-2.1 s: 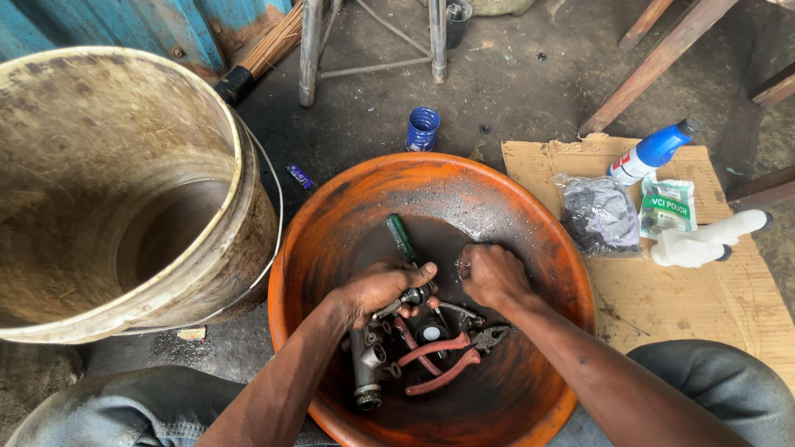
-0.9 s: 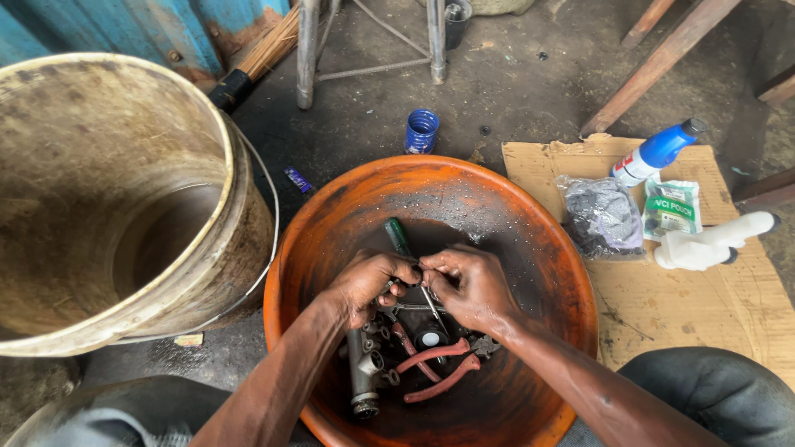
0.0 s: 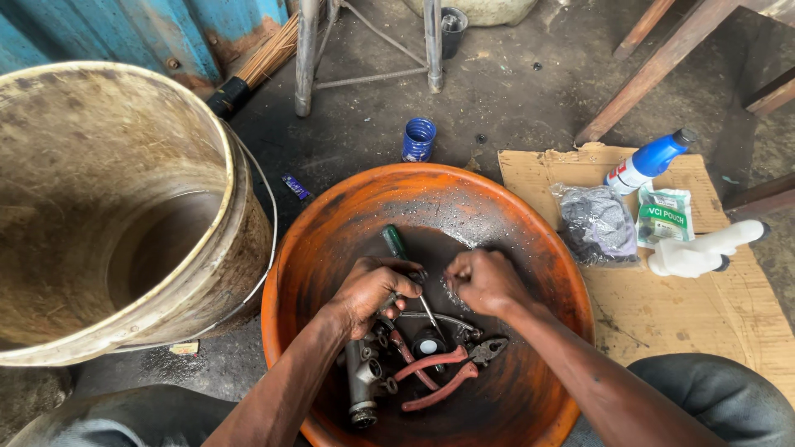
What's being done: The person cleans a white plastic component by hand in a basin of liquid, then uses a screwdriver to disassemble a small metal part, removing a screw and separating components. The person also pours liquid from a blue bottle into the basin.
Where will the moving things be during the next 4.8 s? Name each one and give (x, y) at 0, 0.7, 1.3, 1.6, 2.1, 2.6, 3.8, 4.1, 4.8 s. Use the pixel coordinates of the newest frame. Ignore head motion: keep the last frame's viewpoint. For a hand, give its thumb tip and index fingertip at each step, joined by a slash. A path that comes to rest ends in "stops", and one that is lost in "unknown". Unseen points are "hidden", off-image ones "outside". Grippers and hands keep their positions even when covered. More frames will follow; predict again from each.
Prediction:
folded reddish sandpaper piece: (450, 284) (422, 268) (447, 279) (458, 283) (423, 270) hidden hidden hidden hidden
left hand: (418, 291)/(422, 271) (418, 294)/(414, 279) (406, 272)/(407, 273) (404, 269)/(403, 271) (399, 270)/(404, 275) (397, 271)/(409, 279) (420, 290)/(421, 286) (419, 288)/(416, 286) (417, 279)/(412, 272)
right hand: (451, 284)/(449, 275) (430, 275)/(421, 260) (443, 291)/(433, 283) (468, 287)/(460, 273) (424, 281)/(419, 267) (432, 278)/(424, 267) (444, 276)/(441, 269) (435, 273)/(431, 266) (434, 282)/(426, 273)

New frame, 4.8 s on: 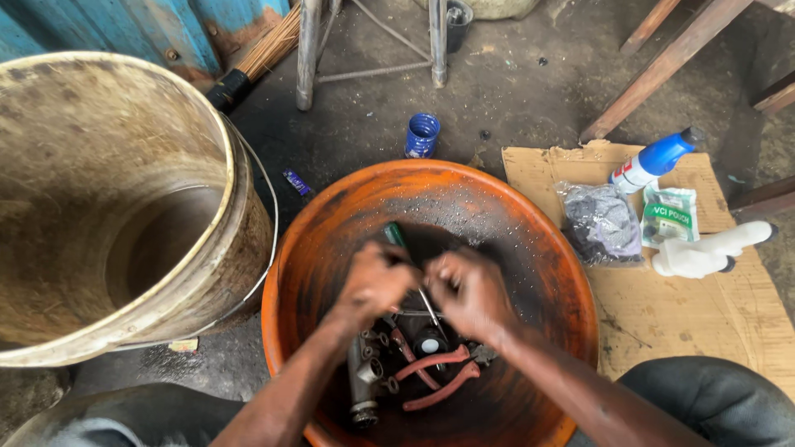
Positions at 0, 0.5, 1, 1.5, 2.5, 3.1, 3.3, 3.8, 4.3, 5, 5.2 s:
small metal piston with black seals: (402, 263) (406, 268) (412, 275) (414, 246) (416, 251) (414, 254) (402, 248) (406, 252) (407, 257) (397, 255) (404, 258)
left hand: (419, 278)/(414, 271) (416, 283)/(416, 269) (410, 272)/(413, 269) (410, 251)/(412, 245) (412, 262)/(400, 221) (413, 267)/(399, 218) (402, 255)/(389, 212) (406, 263)/(390, 221) (399, 266)/(387, 225) stops
right hand: (437, 281)/(428, 273) (469, 291)/(449, 280) (435, 268)/(430, 261) (424, 279)/(418, 271) (439, 287)/(427, 283) (429, 293)/(421, 290) (444, 270)/(433, 260) (448, 271)/(417, 274) (449, 265)/(425, 264) (439, 275)/(417, 273) (437, 271)/(414, 272)

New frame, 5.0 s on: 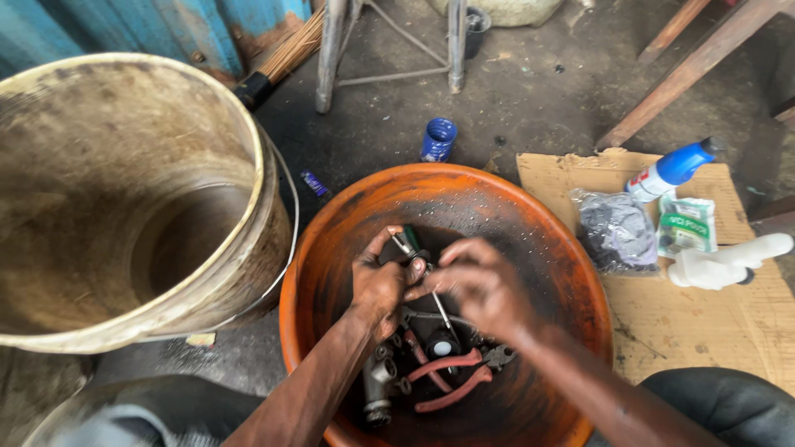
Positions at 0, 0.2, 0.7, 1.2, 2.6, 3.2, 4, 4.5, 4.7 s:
small metal piston with black seals: (414, 257) (420, 261) (417, 257) (418, 255) (398, 294) (404, 286) stops
left hand: (418, 262)/(407, 229) (419, 265)/(408, 230) (416, 264)/(401, 225) (421, 261)/(406, 223) (363, 232)/(372, 253) (380, 235)/(379, 262) (375, 234)/(376, 260) (373, 230)/(372, 260) (380, 237)/(378, 265)
right hand: (454, 278)/(433, 276) (452, 274)/(430, 275) (484, 272)/(461, 262) (452, 280)/(445, 271) (442, 295)/(420, 300) (442, 302)/(424, 307) (439, 293)/(423, 297) (432, 298)/(418, 303) (431, 291)/(418, 299)

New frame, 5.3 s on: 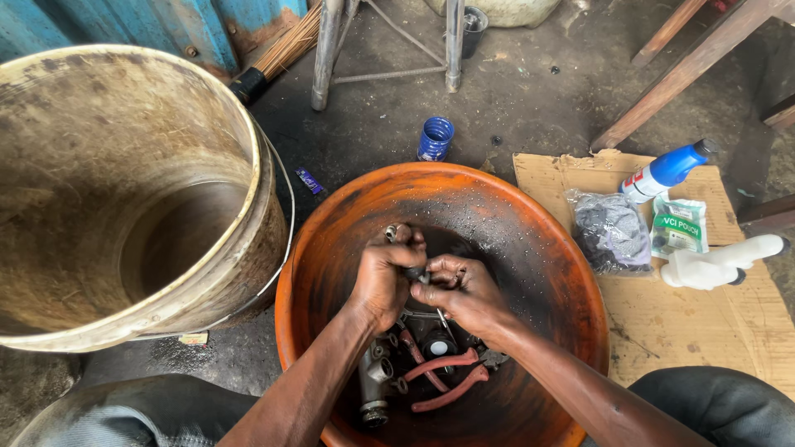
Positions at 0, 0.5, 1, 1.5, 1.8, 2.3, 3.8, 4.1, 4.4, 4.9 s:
folded reddish sandpaper piece: hidden hidden (465, 282) (446, 270) (453, 271) (452, 275) (447, 269) (443, 272) (441, 281) (434, 291)
left hand: (416, 248)/(409, 238) (426, 262)/(411, 232) (429, 252)/(407, 240) (438, 257)/(415, 244) (442, 263)/(425, 255) (434, 261)/(427, 241) (423, 266)/(423, 264) (430, 251)/(420, 268) (432, 272)/(421, 286) (423, 268)/(413, 281)
right hand: (414, 292)/(414, 278) (430, 289)/(433, 273) (475, 298)/(470, 276) (443, 268)/(435, 267) (447, 269)/(437, 270) (441, 273)/(433, 275) (448, 261)/(437, 262) (441, 271)/(439, 259) (443, 277)/(440, 271) (433, 280)/(430, 276)

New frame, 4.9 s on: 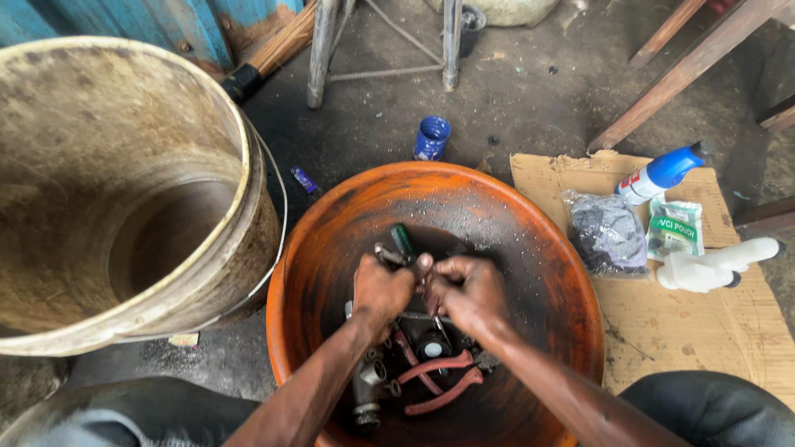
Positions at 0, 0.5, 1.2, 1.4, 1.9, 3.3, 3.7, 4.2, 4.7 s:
folded reddish sandpaper piece: (432, 288) (445, 263) hidden hidden hidden hidden (440, 253) (450, 254) (441, 265)
left hand: (421, 264)/(411, 277) (426, 274)/(416, 283) (425, 259)/(421, 280) (425, 258)/(425, 278) (432, 264)/(420, 270) (417, 260)/(417, 250) (425, 266)/(430, 253) (429, 262)/(430, 247) (422, 255)/(419, 254)
right hand: (432, 276)/(428, 273) (434, 263)/(436, 261) (450, 275)/(432, 276) (448, 282)/(426, 287) (453, 272)/(431, 282) (418, 288)/(420, 272) (426, 276)/(423, 264) (426, 279)/(432, 261) (433, 274)/(433, 262)

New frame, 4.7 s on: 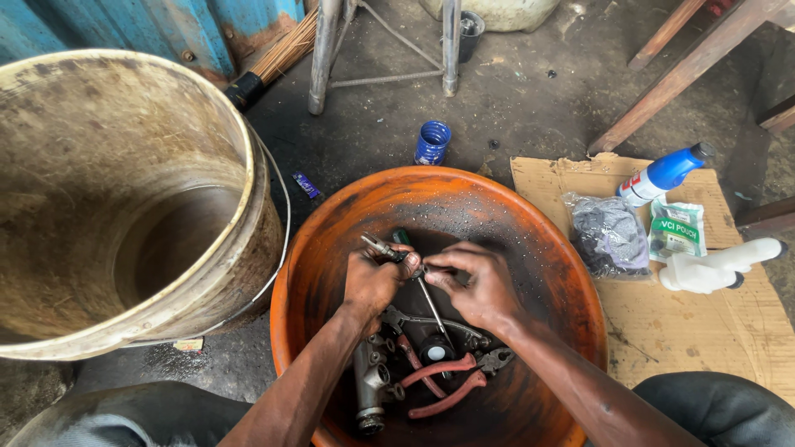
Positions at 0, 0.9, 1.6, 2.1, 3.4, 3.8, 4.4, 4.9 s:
small metal piston with black seals: (391, 255) (391, 253) (395, 253) (392, 252) (427, 274) (426, 280) (429, 269) (425, 282)
folded reddish sandpaper piece: (438, 266) (423, 285) (433, 276) (422, 291) (451, 239) (454, 244) (453, 254) hidden
left hand: (418, 257)/(415, 256) (419, 263)/(419, 265) (420, 265)/(422, 265) (417, 263)/(420, 266) (420, 263)/(440, 285) (423, 267)/(442, 286) (431, 284)/(426, 270) (437, 287)/(432, 280)
right hand: (429, 276)/(429, 264) (451, 278)/(428, 280) (462, 275)/(433, 278) (458, 287)/(432, 286) (450, 246)/(452, 248) (457, 246)/(457, 247) (459, 264)/(456, 257) (443, 262)/(450, 255)

